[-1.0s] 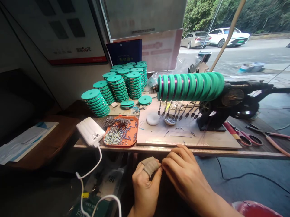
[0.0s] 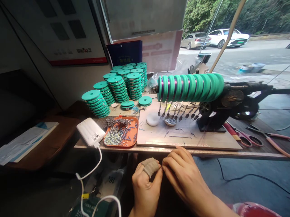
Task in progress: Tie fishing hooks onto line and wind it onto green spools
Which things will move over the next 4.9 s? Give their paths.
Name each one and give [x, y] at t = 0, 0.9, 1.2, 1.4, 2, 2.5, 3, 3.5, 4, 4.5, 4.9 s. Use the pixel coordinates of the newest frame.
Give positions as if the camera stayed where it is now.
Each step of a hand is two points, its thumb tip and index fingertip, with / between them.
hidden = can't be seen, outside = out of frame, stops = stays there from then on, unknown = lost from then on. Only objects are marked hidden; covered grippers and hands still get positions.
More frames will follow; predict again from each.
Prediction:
left hand: [159, 168]/[162, 166] [159, 167]/[162, 165] [158, 166]/[161, 165] [159, 167]/[161, 165] [158, 167]/[161, 165] [156, 166]/[161, 164] [156, 166]/[161, 166] [158, 167]/[159, 160] [158, 167]/[161, 173] [158, 169]/[161, 171] [158, 168]/[161, 171]

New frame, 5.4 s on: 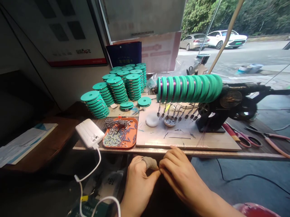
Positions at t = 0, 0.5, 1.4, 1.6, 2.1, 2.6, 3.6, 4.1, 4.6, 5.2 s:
thin fishing line with small sleeves: hidden [158, 168] [150, 159] [151, 160] [152, 164] [154, 166] [151, 164] [153, 152] [152, 148] [153, 147]
left hand: [156, 170]/[159, 172] [157, 173]/[156, 163] [122, 144]/[124, 144] [124, 143]/[126, 145] [143, 160]/[138, 159] [147, 164]/[138, 159] [150, 167]/[144, 161] [143, 158]/[140, 149] [147, 164]/[150, 148] [145, 165]/[149, 151]
right hand: [163, 166]/[162, 175] [163, 164]/[165, 171] [158, 156]/[159, 161] [158, 157]/[160, 163] [161, 165]/[161, 170] [162, 167]/[159, 171] [157, 163]/[156, 170] [158, 149]/[159, 156] [157, 144]/[158, 150] [156, 145]/[158, 150]

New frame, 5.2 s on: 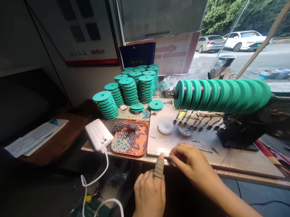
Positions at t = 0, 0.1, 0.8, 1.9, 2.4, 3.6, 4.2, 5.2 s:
thin fishing line with small sleeves: [166, 157] [167, 158] hidden [188, 168] [184, 164] [184, 164] [186, 166] [185, 166]
left hand: [156, 176]/[161, 160] [154, 177]/[161, 159] [151, 172]/[162, 154] [175, 174]/[170, 167] [180, 159]/[182, 160] [185, 166]/[183, 177] [185, 169]/[186, 173] [188, 170]/[185, 174]
right hand: [171, 155]/[173, 161] [174, 155]/[175, 161] [200, 156]/[204, 160] [199, 162]/[202, 170] [188, 163]/[185, 167] [189, 166]/[189, 172] [193, 166]/[187, 165] [189, 167]/[190, 172]

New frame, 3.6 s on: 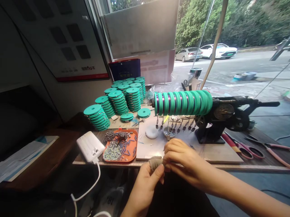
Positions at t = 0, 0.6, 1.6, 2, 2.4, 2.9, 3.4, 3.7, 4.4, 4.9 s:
thin fishing line with small sleeves: [164, 163] [166, 164] [165, 165] [164, 169] [165, 169] [181, 171] [195, 178] [181, 165] [185, 163] [192, 170]
left hand: [164, 164]/[165, 175] [164, 167]/[167, 171] [167, 167]/[166, 172] [170, 171]/[171, 175] [171, 173]/[173, 175] [179, 180]/[176, 176] [201, 186]/[196, 182] [180, 168]/[180, 174] [187, 167]/[189, 165] [192, 172]/[190, 175]
right hand: [166, 163]/[167, 169] [171, 163]/[167, 164] [166, 165]/[169, 170] [164, 166]/[167, 171] [164, 167]/[166, 171] [203, 175]/[200, 176] [200, 213]/[188, 203] [192, 177]/[182, 164] [195, 169]/[195, 162] [206, 187]/[196, 188]

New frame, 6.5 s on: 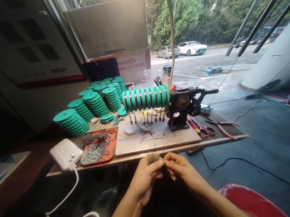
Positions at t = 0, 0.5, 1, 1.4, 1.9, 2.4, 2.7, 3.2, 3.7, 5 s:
thin fishing line with small sleeves: [164, 156] [147, 151] [148, 144] [153, 148] [166, 153] [156, 159] [141, 144] [156, 156] [142, 146] [159, 154]
left hand: [165, 160]/[164, 163] [159, 158]/[160, 156] [153, 156]/[157, 153] [159, 160]/[164, 158] [168, 160]/[165, 157] [155, 159]/[159, 154] [148, 158]/[153, 152] [157, 157]/[153, 157] [147, 158]/[153, 152] [159, 159]/[160, 163]
right hand: [164, 162]/[165, 169] [151, 154]/[154, 160] [149, 143]/[151, 147] [156, 146]/[154, 147] [172, 167]/[167, 168] [156, 162]/[156, 168] [139, 143]/[141, 145] [162, 166]/[158, 166] [138, 146]/[140, 149] [160, 173]/[165, 181]

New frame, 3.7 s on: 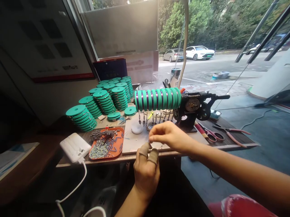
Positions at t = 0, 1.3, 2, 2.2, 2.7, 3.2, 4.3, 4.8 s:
thin fishing line with small sleeves: [150, 143] [167, 153] [147, 144] [148, 144] [167, 155] stops
left hand: [155, 156]/[160, 150] [167, 158]/[167, 161] [156, 156]/[160, 149] [158, 156]/[163, 155] [167, 157]/[167, 158] [170, 158]/[169, 159] stops
right hand: [147, 143]/[149, 146] [168, 171]/[172, 179] [145, 142]/[148, 145] [146, 141]/[148, 144] [166, 164]/[167, 167] [165, 164]/[165, 168] [168, 155]/[170, 159] [169, 155]/[171, 159]

